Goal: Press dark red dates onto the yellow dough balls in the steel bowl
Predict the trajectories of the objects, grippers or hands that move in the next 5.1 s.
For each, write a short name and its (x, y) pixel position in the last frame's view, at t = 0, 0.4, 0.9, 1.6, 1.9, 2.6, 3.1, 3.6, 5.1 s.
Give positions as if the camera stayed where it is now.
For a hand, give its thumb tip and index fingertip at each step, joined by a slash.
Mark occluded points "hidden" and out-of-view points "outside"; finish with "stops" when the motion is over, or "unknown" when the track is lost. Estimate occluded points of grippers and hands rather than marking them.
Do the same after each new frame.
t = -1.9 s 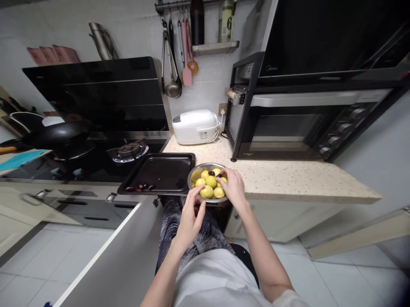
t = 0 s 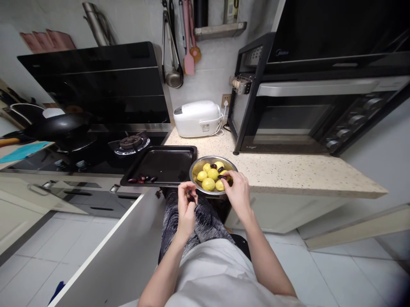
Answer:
handful of dark red dates: (144, 179) (144, 179) (144, 179) (144, 179) (144, 179) hidden hidden (156, 174) (193, 193)
dark red date: hidden hidden (200, 192) (218, 181) (217, 181) stops
left hand: (196, 201)/(194, 188) (200, 194)/(196, 184) (208, 196)/(204, 184) (204, 193)/(198, 180) (199, 190)/(194, 179) (156, 174)/(151, 169) (158, 179)/(150, 173) (159, 175)/(159, 175) (193, 185)/(197, 183)
right hand: (225, 178)/(223, 177) (213, 192)/(208, 192) (209, 197)/(203, 192) (218, 182)/(216, 182) (217, 182)/(216, 182) (215, 186)/(215, 189) (223, 184)/(221, 186) (226, 183)/(224, 186) (197, 194)/(194, 186)

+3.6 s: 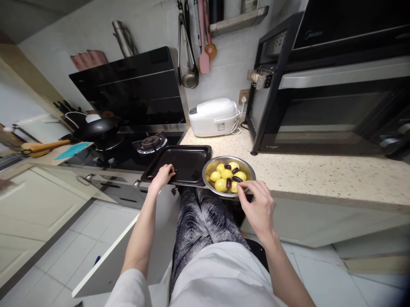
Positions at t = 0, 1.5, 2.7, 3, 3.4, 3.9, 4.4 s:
handful of dark red dates: (170, 173) (207, 193) (199, 196) (199, 198) (199, 193) hidden hidden
left hand: (174, 173)/(174, 174) (204, 185)/(209, 184) (195, 182)/(199, 183) (196, 183)/(201, 186) (198, 181)/(199, 181) (206, 184)/(203, 185) (207, 185)/(205, 186)
right hand: (240, 186)/(237, 188) (209, 195)/(205, 186) (213, 190)/(207, 190) (204, 202)/(197, 200) (220, 177)/(216, 172) (222, 169)/(218, 170) (220, 170)/(216, 169)

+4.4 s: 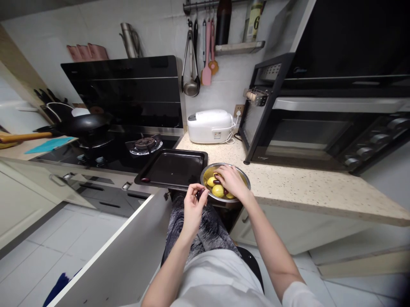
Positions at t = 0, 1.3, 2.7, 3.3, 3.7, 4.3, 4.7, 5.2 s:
dark red date: (145, 180) (145, 180) (145, 180) (145, 180) (145, 180) (145, 180) (159, 182) (178, 184)
left hand: (208, 190)/(204, 190) (219, 200)/(217, 193) (214, 196)/(210, 186) (211, 196)/(210, 186) (210, 195)/(208, 186) (203, 191)/(201, 181) (160, 177)/(165, 173) (143, 180)/(149, 180)
right hand: (217, 176)/(213, 175) (228, 202)/(225, 198) (220, 195)/(218, 194) (228, 179)/(226, 177) (224, 174)/(222, 175) (235, 180)/(233, 181) (242, 189)/(240, 190) (244, 190)/(241, 190)

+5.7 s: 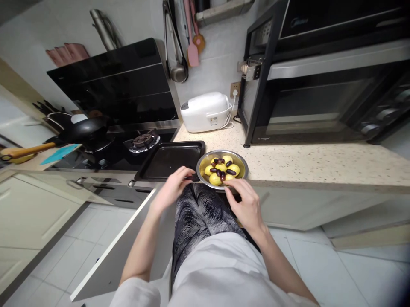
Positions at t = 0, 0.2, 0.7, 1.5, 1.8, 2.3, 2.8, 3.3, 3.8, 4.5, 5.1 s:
handful of dark red dates: (221, 168) (221, 168) (221, 168) (221, 168) (221, 168) (221, 168) (225, 169) (224, 168) (231, 168) (231, 164) (233, 164)
dark red date: (191, 177) (208, 184) (223, 180) (229, 172) (228, 173) (228, 173) hidden hidden hidden hidden hidden
left hand: (190, 179)/(194, 177) (209, 187)/(213, 183) (216, 191)/(218, 181) (213, 192)/(216, 182) (209, 191)/(212, 180) (215, 191)/(217, 179) (225, 185)/(233, 165) (228, 180)/(233, 168) (235, 171)/(234, 167) (238, 168)/(232, 168) (238, 165)/(234, 165)
right hand: (228, 187)/(223, 184) (223, 193)/(217, 185) (227, 184)/(225, 181) (231, 174)/(231, 174) (244, 183)/(239, 182) (246, 192)/(240, 192) (246, 193)/(238, 192) (249, 193)/(242, 192) (250, 192)/(243, 192) (234, 180)/(234, 180) (234, 176)/(235, 179)

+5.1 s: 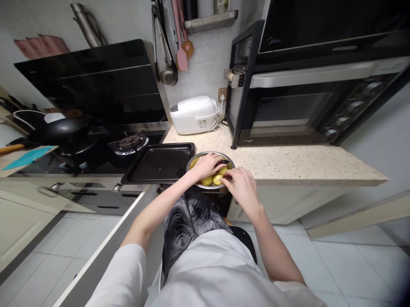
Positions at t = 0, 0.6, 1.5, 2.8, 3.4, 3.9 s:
handful of dark red dates: (222, 165) (221, 168) (218, 163) (146, 172) stops
left hand: (226, 166)/(222, 166) (223, 173)/(221, 171) (224, 164)/(220, 165) (149, 164)/(145, 170) (147, 175)/(148, 172) (140, 179)/(144, 164)
right hand: (222, 176)/(223, 179) (224, 177)/(223, 178) (226, 174)/(222, 173) (148, 177)/(144, 178) (150, 175)/(143, 168) (154, 175)/(147, 168)

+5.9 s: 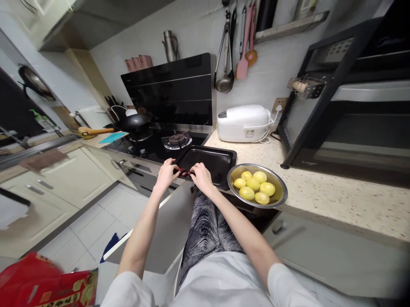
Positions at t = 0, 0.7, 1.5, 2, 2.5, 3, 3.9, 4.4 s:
steel bowl: (257, 185) (257, 185) (233, 159) (217, 155) (219, 146) (243, 152) (278, 175) (262, 182)
yellow dough balls: (254, 187) (254, 187) (238, 152) (222, 157) (209, 160) (214, 163) stops
left hand: (180, 171)/(180, 172) (231, 185)/(233, 177) (241, 154)/(232, 144) (222, 148)/(222, 146) (201, 156)/(209, 156) (200, 157)/(208, 158) (212, 157)/(215, 158) (216, 162)/(215, 162)
right hand: (191, 174)/(189, 175) (286, 188)/(291, 182) (248, 159)/(253, 149) (208, 159)/(203, 150) (216, 151)/(213, 141) (258, 149)/(257, 143) (302, 174)/(301, 171) (283, 183)/(281, 182)

